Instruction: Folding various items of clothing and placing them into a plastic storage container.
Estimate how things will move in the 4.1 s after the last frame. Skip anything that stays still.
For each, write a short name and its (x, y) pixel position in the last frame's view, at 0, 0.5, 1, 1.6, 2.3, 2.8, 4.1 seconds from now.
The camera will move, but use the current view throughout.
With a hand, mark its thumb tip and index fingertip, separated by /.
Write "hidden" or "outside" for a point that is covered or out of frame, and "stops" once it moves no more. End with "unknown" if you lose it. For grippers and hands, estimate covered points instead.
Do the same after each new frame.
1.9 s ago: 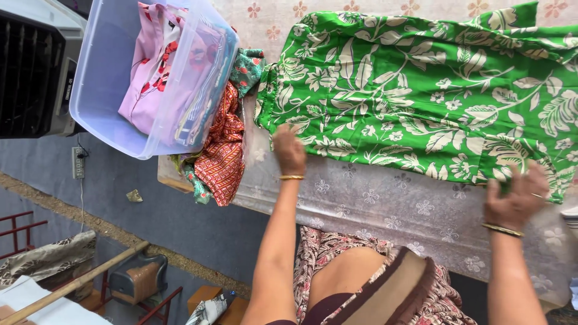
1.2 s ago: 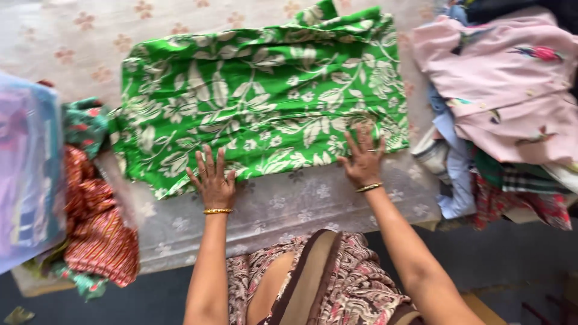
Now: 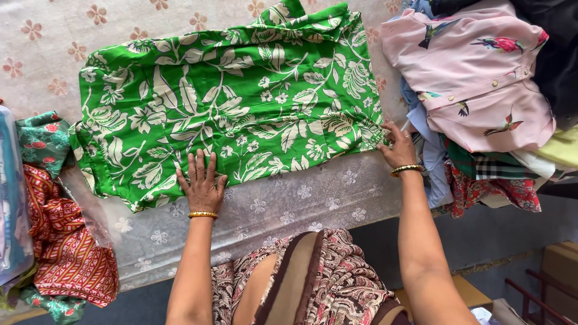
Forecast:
green leaf-print garment: (230, 108) (237, 106) (239, 106) (238, 107) (239, 104) (246, 102) (229, 131)
left hand: (227, 175)/(213, 153) (223, 170)/(209, 150) (206, 164)/(200, 164) (202, 162)/(195, 161) (210, 167)/(192, 147) (227, 171)/(219, 149) (120, 123)/(114, 117)
right hand: (377, 148)/(384, 125) (340, 133)/(345, 113) (338, 126)/(342, 121) (350, 113)/(356, 105) (358, 124)/(364, 105) (318, 143)/(318, 121) (336, 99)/(330, 94)

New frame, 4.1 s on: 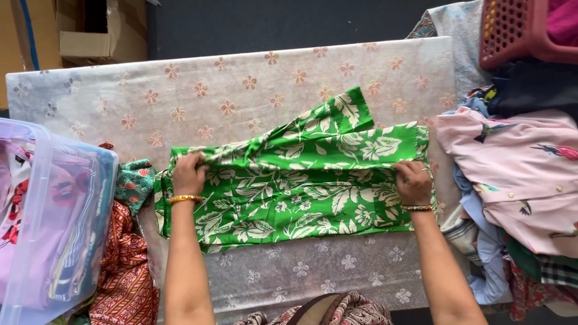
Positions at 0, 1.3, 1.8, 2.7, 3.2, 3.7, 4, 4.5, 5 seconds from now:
green leaf-print garment: (296, 185) (307, 181) (308, 178) (308, 179) (322, 185) (330, 187) (315, 186) (302, 186) (305, 185)
left hand: (206, 165)/(203, 160) (226, 174)/(223, 163) (232, 180)/(244, 166) (237, 183)/(247, 179) (222, 187)/(236, 173) (225, 178)/(226, 170) (224, 171)/(222, 161) (271, 186)/(282, 176) (266, 181)/(273, 176)
right hand: (400, 169)/(394, 164) (392, 183)/(396, 189) (394, 198)/(387, 191) (393, 214)/(390, 206) (385, 220)/(389, 214) (405, 194)/(408, 183) (400, 153)/(406, 142) (405, 164)/(423, 153) (407, 169)/(423, 155)

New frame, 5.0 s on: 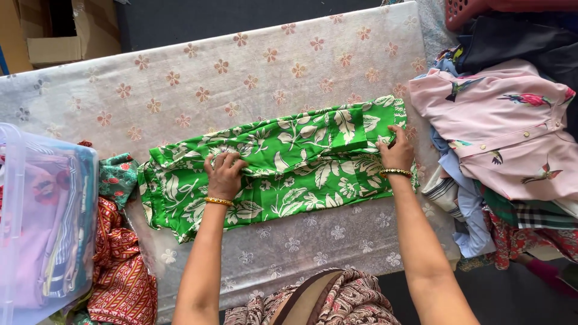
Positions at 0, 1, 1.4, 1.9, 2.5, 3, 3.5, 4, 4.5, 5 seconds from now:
green leaf-print garment: (278, 169) (308, 169) (309, 168) (278, 173) (260, 172) (272, 170) (265, 170) (265, 170) (247, 172) (251, 177)
left hand: (237, 169)/(245, 164) (221, 169)/(221, 154) (226, 165)/(209, 146) (298, 171)/(295, 150) (347, 150)/(346, 136) (365, 162)/(369, 143) (370, 163)/(369, 158) (362, 160)/(363, 149) (312, 157)/(322, 142) (312, 157)/(325, 141)
right hand: (377, 142)/(391, 126) (361, 140)/(377, 119) (374, 138)/(385, 124) (378, 138)/(402, 121) (366, 146)/(387, 130) (404, 141)/(416, 122) (392, 160)/(393, 152) (376, 145)/(405, 125) (323, 164)/(324, 147) (316, 171)/(319, 141)

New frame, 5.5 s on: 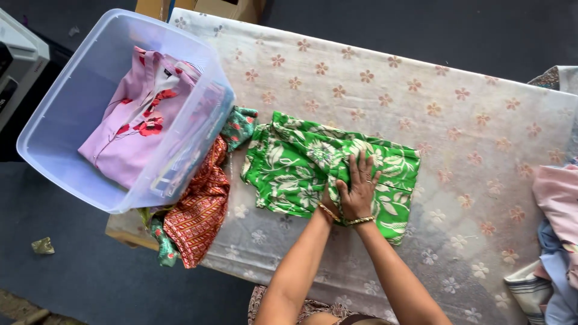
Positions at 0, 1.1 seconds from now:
left hand: (333, 171)/(351, 160) (279, 195)/(287, 190)
right hand: (334, 180)/(351, 155) (300, 134)/(298, 117)

